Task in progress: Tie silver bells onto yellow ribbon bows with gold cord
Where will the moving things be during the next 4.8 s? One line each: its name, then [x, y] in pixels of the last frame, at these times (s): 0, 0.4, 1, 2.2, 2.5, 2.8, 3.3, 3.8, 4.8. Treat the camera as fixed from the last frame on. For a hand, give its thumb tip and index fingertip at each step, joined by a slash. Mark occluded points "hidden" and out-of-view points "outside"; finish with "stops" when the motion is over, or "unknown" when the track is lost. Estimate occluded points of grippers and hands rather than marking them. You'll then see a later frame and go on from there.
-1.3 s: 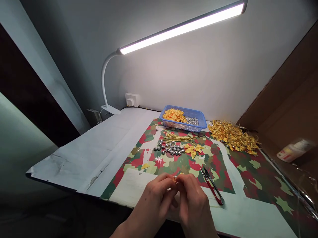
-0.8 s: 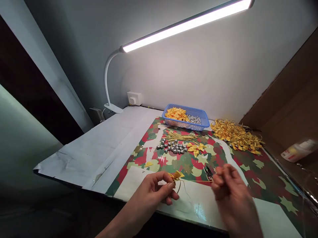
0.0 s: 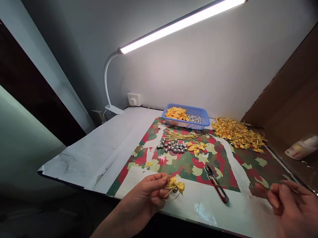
yellow ribbon bow with bell and gold cord: [174, 186] [183, 191] [184, 182] [179, 186] [178, 187] [181, 196] [181, 200] [185, 201] [177, 186]
sewing needle with thread: hidden hidden hidden hidden hidden hidden [191, 191] [191, 191] [244, 190]
left hand: [172, 178]/[169, 183] [185, 185]/[179, 198] [186, 187]/[182, 197] [179, 178]/[174, 176] [173, 176]/[170, 177] [173, 181]/[176, 188] [178, 191]/[175, 178] [190, 199]/[189, 205] [180, 186]/[182, 184]
right hand: [274, 183]/[281, 184] [181, 199]/[177, 205] [184, 187]/[191, 203] [182, 184]/[183, 209] [185, 198]/[189, 215] [194, 190]/[198, 210] [196, 190]/[197, 209] [196, 192]/[196, 207] [250, 193]/[250, 199]

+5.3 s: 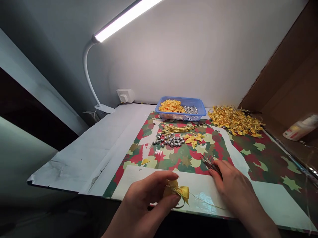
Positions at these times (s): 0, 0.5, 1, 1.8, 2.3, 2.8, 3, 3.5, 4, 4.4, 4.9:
yellow ribbon bow with bell and gold cord: [178, 192] [175, 191] [174, 192] [176, 191] [178, 188] [179, 184] [179, 180] [180, 180] [180, 182] [181, 180] [180, 178]
red and black thread snips: [213, 169] [194, 198] [192, 197] [215, 167] [219, 164] stops
sewing needle with thread: [227, 180] [212, 181] [195, 182] [201, 177] [205, 174] hidden hidden hidden hidden hidden hidden
left hand: [180, 194]/[179, 182] [178, 192]/[175, 189] [174, 194]/[177, 193] [175, 193]/[174, 175] [184, 188]/[182, 187] [179, 182]/[184, 188] [178, 179]/[182, 178] [175, 182]/[183, 187] [169, 179]/[171, 178] [170, 182]/[174, 190] [170, 183]/[177, 179]
right hand: [210, 167]/[210, 169] [197, 202]/[191, 201] [194, 201]/[189, 196] [213, 168]/[209, 164] [215, 176]/[207, 173] [188, 187]/[185, 198] [187, 194]/[188, 194] [190, 182]/[186, 186] [185, 188]/[182, 195] [189, 184]/[184, 185] [184, 184]/[179, 190]

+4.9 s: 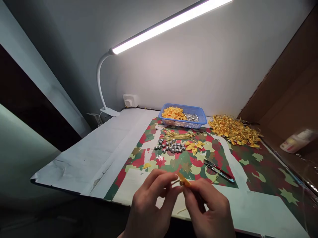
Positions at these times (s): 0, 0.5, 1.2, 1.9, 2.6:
yellow ribbon bow with bell and gold cord: [183, 181] [189, 181] [192, 181] stops
left hand: [173, 186]/[180, 182] [183, 187]/[184, 185] [183, 182]/[173, 175] [165, 178]/[176, 177] [172, 181]/[178, 179]
right hand: [186, 188]/[181, 194] [189, 186]/[185, 196] [192, 185]/[191, 201] [196, 187]/[195, 198] [196, 190]/[195, 206]

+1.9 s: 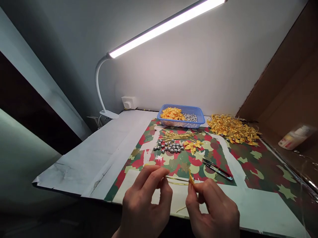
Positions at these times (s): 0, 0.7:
left hand: [162, 178]/[172, 177] [169, 181]/[175, 179]
right hand: [193, 186]/[193, 197] [193, 189]/[192, 205]

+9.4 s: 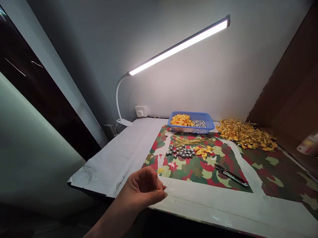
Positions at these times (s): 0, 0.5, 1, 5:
left hand: [166, 193]/[154, 191] [159, 219]/[153, 211] [196, 210]/[195, 221] [227, 173]/[221, 176]

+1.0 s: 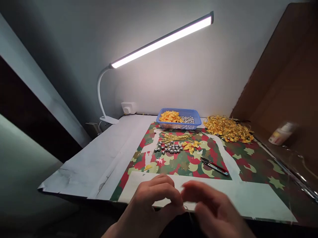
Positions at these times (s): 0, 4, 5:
yellow ribbon bow with gold cord: hidden [210, 171] [193, 196]
sewing needle with thread: [186, 208] hidden [197, 181]
left hand: [180, 203]/[178, 214] [210, 166]/[204, 170] [190, 193]/[188, 192]

